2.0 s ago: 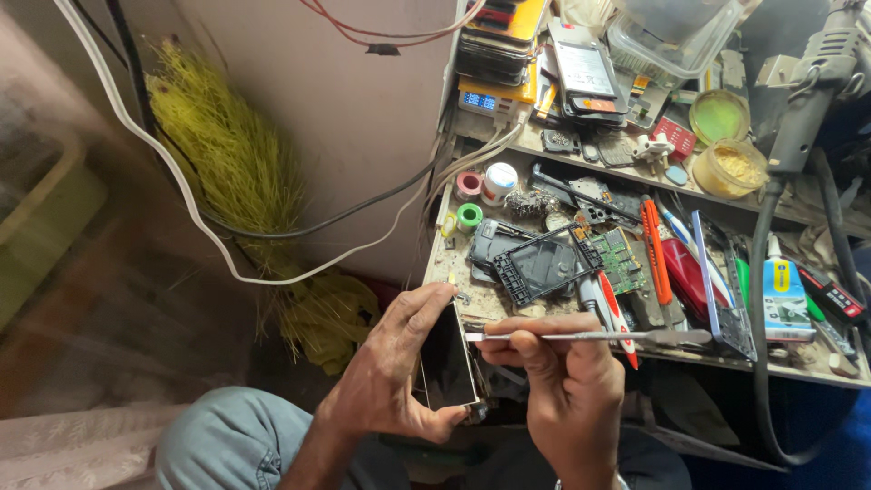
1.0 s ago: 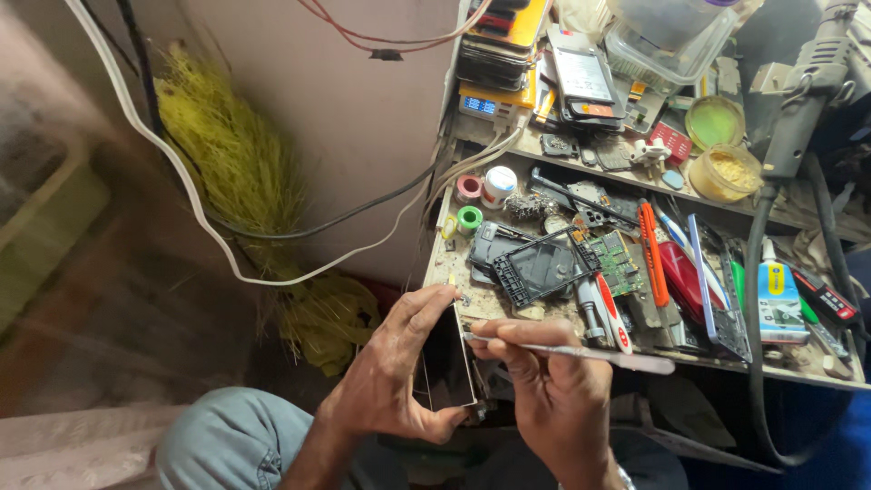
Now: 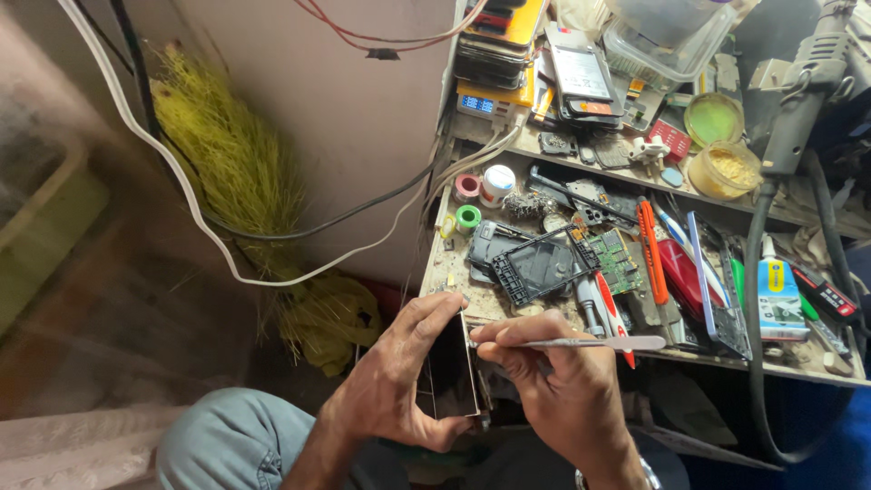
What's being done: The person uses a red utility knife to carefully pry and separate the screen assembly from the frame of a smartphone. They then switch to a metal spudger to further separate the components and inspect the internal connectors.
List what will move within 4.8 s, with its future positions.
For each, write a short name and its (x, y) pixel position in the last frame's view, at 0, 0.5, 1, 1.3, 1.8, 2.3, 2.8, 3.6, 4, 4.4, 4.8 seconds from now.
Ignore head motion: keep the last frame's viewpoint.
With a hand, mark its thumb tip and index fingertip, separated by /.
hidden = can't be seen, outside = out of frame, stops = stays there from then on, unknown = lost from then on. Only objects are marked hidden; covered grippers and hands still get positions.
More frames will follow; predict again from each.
phone screen and circuit board assembly: (455, 367) (453, 368) (455, 367) (454, 368) (455, 370) (456, 365) (463, 340) (458, 338) (457, 343) stops
metal spudger: (568, 343) (565, 338) (580, 319) (579, 346) (575, 320) (580, 317) (580, 285) (576, 279) stops
left hand: (467, 426)/(454, 296) (464, 423)/(452, 296) (467, 424)/(453, 296) (466, 424)/(454, 297) (466, 427)/(457, 299) (467, 421)/(454, 294) (470, 389)/(462, 263) (466, 389)/(459, 267) (462, 396)/(464, 272) (458, 402)/(466, 275) (455, 402)/(464, 278)
right hand: (491, 347)/(505, 337) (496, 344)/(505, 334) (505, 334)/(519, 322) (502, 341)/(512, 331) (500, 336)/(507, 327) (503, 327)/(510, 320) (508, 295)/(513, 291) (504, 295)/(508, 291) (505, 301)/(508, 295) stops

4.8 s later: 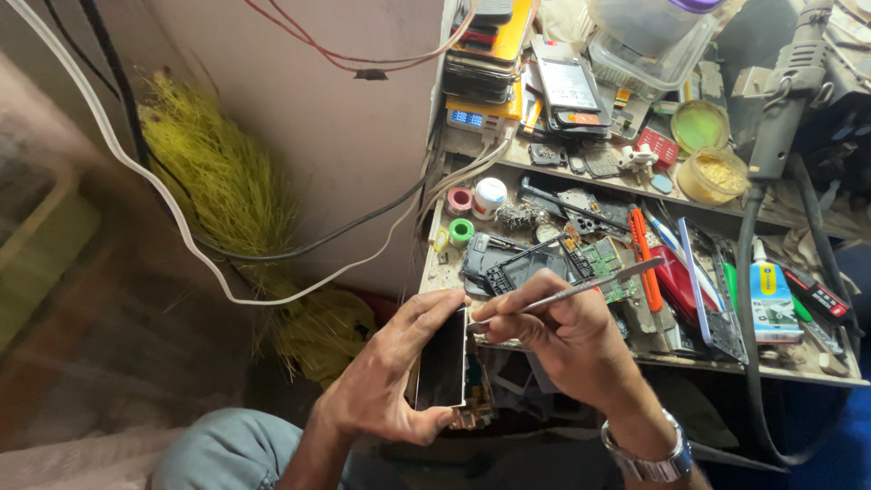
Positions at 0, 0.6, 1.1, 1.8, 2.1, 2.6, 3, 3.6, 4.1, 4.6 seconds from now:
phone screen and circuit board assembly: (449, 362) (442, 355) (439, 327) (446, 328) (439, 325) (448, 319) (471, 324) (451, 316) (441, 312) (433, 305)
metal spudger: (569, 291) (618, 276) (502, 358) (524, 357) (532, 353) (556, 336) (558, 341) (562, 338) (563, 333) (564, 330)
left hand: (452, 422)/(457, 295) (443, 405)/(449, 284) (462, 362)/(406, 259) (441, 359)/(414, 297) (399, 343)/(406, 296) (348, 305)/(407, 294) (475, 395)/(420, 285) (417, 348)/(394, 294) (404, 323)/(398, 315) (412, 326)/(412, 316)
right hand: (499, 321)/(503, 312) (571, 297)/(559, 299) (478, 369)/(474, 355) (481, 361)/(478, 351) (488, 357)/(483, 351) (516, 335)/(513, 332) (515, 336)/(512, 334) (518, 338)/(515, 330) (524, 334)/(516, 327) (524, 332)/(516, 325)

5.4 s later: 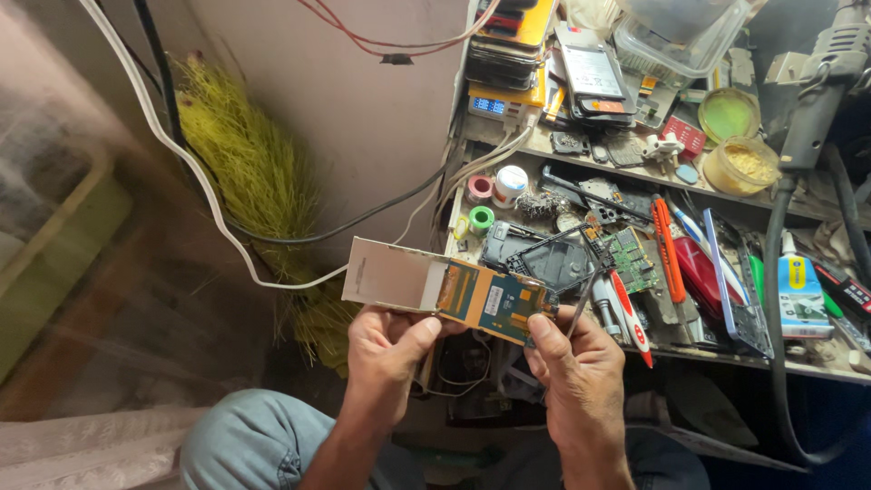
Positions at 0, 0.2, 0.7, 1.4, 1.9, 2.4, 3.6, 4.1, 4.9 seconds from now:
metal spudger: (574, 321) (572, 323) (641, 339) (542, 320) (559, 316) (580, 323) (599, 328) (596, 333) (574, 342)
left hand: (430, 318)/(430, 293) (405, 293)/(431, 289) (402, 291)/(432, 289) (427, 306)/(443, 316) (419, 312)/(435, 315) (418, 304)/(433, 299) (427, 303)/(442, 304) (430, 305)/(442, 303) (429, 308)/(436, 298)
right hand: (539, 320)/(529, 310) (538, 320)/(528, 310) (613, 327)/(572, 318) (501, 315)/(501, 302) (511, 319)/(509, 318) (551, 321)/(543, 306) (547, 317)/(547, 317) (547, 316)/(548, 314) (532, 340)/(533, 338)

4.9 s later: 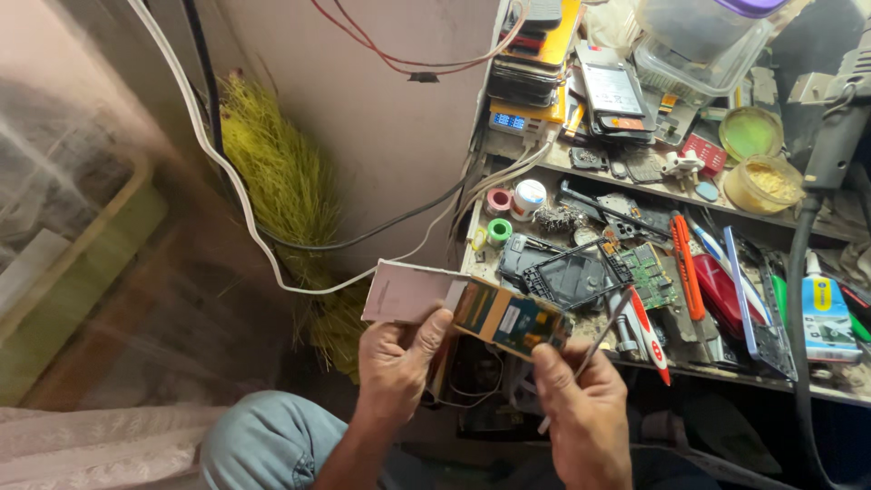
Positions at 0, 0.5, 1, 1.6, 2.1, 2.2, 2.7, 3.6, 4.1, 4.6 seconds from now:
phone screen and circuit board assembly: (464, 304) (463, 338) (500, 353) (481, 344) (482, 336) (483, 336) (501, 345) (517, 357) (509, 353) (506, 351)
metal spudger: (588, 358) (524, 346) (576, 330) (556, 338) (554, 348) (555, 349) (559, 341) (571, 341) (570, 360) (567, 367)
left hand: (444, 320)/(450, 311) (452, 352)/(462, 338) (455, 349)/(467, 334) (455, 335)/(461, 321) (455, 327)/(449, 311) (455, 327)/(449, 315) (483, 359)/(466, 347) (487, 373)/(472, 360) (474, 368)/(462, 355) (470, 364)/(458, 355)
right hand: (546, 355)/(547, 353) (504, 363)/(513, 333) (530, 338)/(527, 329) (516, 344)/(513, 328) (508, 350)/(506, 333) (507, 350)/(505, 333) (517, 351)/(510, 344) (517, 357)/(509, 345) (519, 359)/(521, 344) (519, 363)/(520, 350)

